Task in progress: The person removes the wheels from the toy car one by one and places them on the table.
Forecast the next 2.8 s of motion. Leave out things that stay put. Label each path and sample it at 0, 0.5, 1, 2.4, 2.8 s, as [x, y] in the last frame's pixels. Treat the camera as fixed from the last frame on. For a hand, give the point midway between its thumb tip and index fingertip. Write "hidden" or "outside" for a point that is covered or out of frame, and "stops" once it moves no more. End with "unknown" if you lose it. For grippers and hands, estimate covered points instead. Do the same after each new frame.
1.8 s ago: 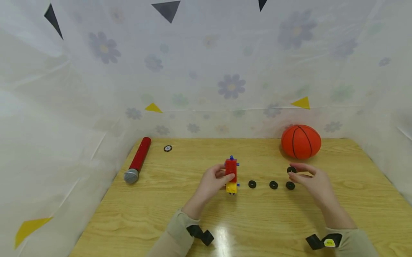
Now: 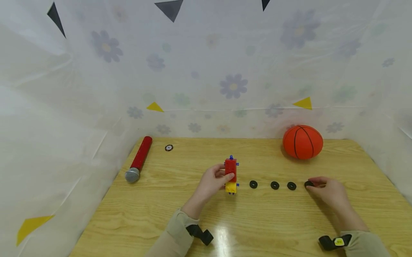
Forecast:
red and yellow toy car: [230, 175] [231, 175] [230, 175] [237, 186] [241, 192]
left hand: [235, 170] [235, 170] [234, 169] [240, 178] [245, 184]
right hand: [310, 185] [310, 185] [312, 179] [284, 173] [274, 177]

